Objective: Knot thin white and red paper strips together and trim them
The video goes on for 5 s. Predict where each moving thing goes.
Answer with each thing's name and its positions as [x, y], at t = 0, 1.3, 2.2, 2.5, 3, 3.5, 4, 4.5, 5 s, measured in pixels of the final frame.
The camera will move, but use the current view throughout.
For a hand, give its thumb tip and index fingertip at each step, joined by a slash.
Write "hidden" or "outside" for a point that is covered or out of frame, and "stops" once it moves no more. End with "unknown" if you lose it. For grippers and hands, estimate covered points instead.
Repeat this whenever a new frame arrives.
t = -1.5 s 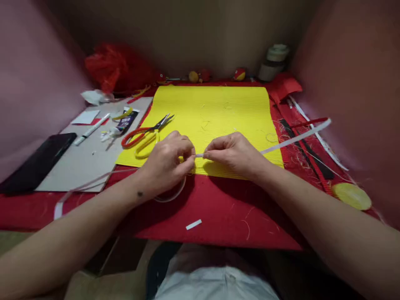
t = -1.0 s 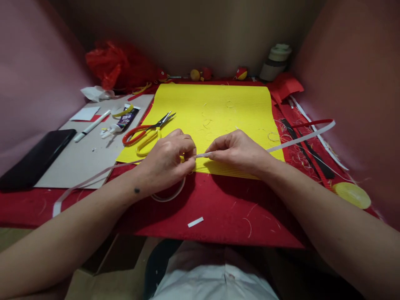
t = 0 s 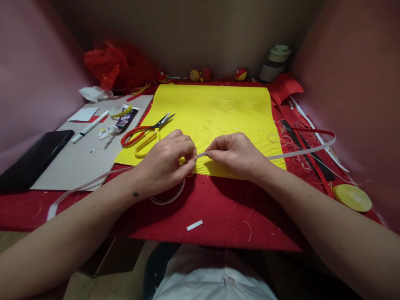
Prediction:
long red and white paper strip: [201, 155] [201, 147] [201, 150] [203, 148] [203, 148] [205, 149] [206, 151] stops
thin white tape roll: [166, 185] [170, 179] [170, 182] [171, 181] [175, 181] stops
left hand: [194, 158]/[190, 166] [192, 144]/[188, 142] [194, 153]/[197, 149] [195, 153]/[192, 155] [198, 155]/[191, 156] [203, 157]/[196, 157] [200, 156]/[198, 157] [198, 155]/[199, 158] [197, 159]/[200, 163]
right hand: [211, 154]/[204, 157] [213, 144]/[209, 148] [212, 146]/[208, 149] [214, 145]/[209, 149] [213, 146]/[208, 148] [217, 147]/[210, 149] [218, 148]/[211, 151] [218, 148]/[211, 152] [219, 151]/[212, 155]

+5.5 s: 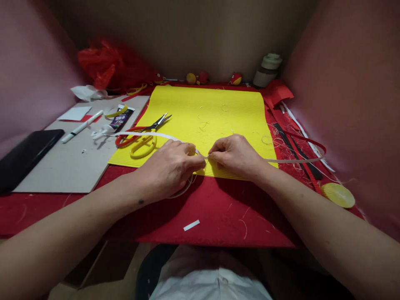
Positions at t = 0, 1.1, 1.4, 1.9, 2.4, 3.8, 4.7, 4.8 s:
long red and white paper strip: [206, 157] [208, 153] [207, 153] [205, 150] [205, 154] [202, 148] stops
thin white tape roll: [174, 180] [174, 180] [174, 180] [168, 183] [167, 184] [166, 189] stops
left hand: [196, 164]/[197, 171] [200, 163]/[200, 170] [201, 157]/[198, 164] [197, 150]/[203, 145] [198, 150]/[200, 154] [197, 153]/[196, 154] [192, 158]/[201, 152] [192, 159]/[200, 151]
right hand: [217, 156]/[208, 159] [217, 153]/[208, 156] [217, 152]/[208, 155] [212, 148]/[206, 151] [210, 153]/[206, 156] [209, 147]/[205, 153] [208, 152]/[205, 156] [209, 151]/[205, 154]

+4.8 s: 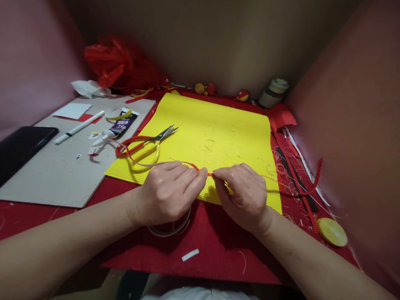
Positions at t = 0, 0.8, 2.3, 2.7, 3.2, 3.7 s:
left hand: [200, 184]/[209, 177] [200, 177]/[201, 173] [199, 177]/[199, 178] [201, 177]/[201, 179] [203, 180]/[201, 180] [199, 178]/[203, 169]
right hand: [217, 177]/[213, 180] [213, 174]/[212, 178] [215, 178]/[212, 181] [207, 179]/[208, 180] [216, 179]/[211, 182] [211, 177]/[208, 181]

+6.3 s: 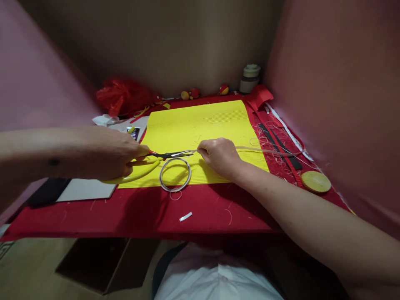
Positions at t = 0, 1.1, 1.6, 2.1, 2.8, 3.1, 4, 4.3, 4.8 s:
long red and white paper strip: [196, 151] [198, 150] [199, 141] [194, 143] [193, 139] [196, 144] [196, 147] stops
red and yellow handled scissors: hidden [162, 153] [136, 166] [117, 176] stops
right hand: [201, 149]/[200, 152] [206, 151]/[201, 153] [205, 142]/[201, 144] [199, 142]/[198, 146] [202, 140]/[204, 146] [203, 143]/[204, 148] [200, 146]/[200, 150] stops

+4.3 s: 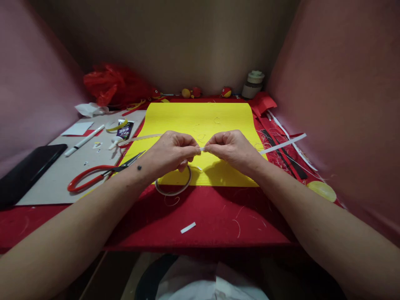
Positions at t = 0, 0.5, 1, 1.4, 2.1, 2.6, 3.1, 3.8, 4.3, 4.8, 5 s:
long red and white paper strip: [202, 149] [202, 149] [202, 142] [202, 139] [201, 141] [200, 147] [199, 151] [201, 153] [200, 154] [202, 151] [202, 150]
left hand: [201, 152]/[199, 157] [201, 150]/[197, 158] [199, 145]/[199, 148] [192, 140]/[196, 139] [197, 141]/[198, 142] [197, 144]/[196, 150] [197, 147]/[196, 156] [199, 150]/[197, 158] [200, 149]/[196, 158] [198, 147]/[196, 158] [197, 147]/[194, 158]
right hand: [207, 149]/[206, 154] [205, 149]/[207, 155] [207, 141]/[208, 147] [210, 141]/[206, 143] [212, 147]/[204, 143] [202, 151]/[201, 154] [202, 152]/[200, 153] [204, 152]/[200, 158] [203, 152]/[202, 159] [205, 148]/[203, 153] [206, 148]/[206, 154]

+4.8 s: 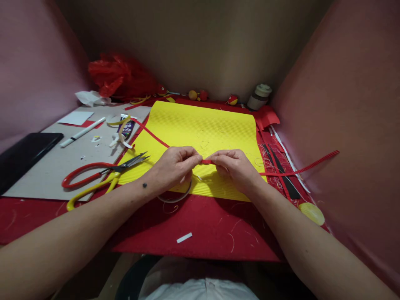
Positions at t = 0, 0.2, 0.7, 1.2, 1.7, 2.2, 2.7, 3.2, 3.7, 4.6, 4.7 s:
long red and white paper strip: [206, 163] [207, 161] [208, 162] [205, 162] [204, 162] [203, 163] [203, 166] [200, 168] [200, 167] [200, 168] [199, 164]
left hand: [203, 158]/[200, 168] [202, 158]/[198, 169] [207, 162]/[204, 167] [205, 162]/[202, 168] [204, 161]/[200, 167] [205, 161]/[199, 168] [202, 165]/[196, 170] [200, 165]/[196, 171] [201, 166]/[195, 171] [201, 165]/[197, 173] [198, 157]/[199, 164]
right hand: [210, 160]/[207, 165] [211, 160]/[210, 165] [210, 161]/[209, 166] [207, 163]/[207, 162] [206, 164]/[209, 162] [205, 165]/[209, 164] [201, 169]/[208, 166] [204, 167]/[205, 169] stops

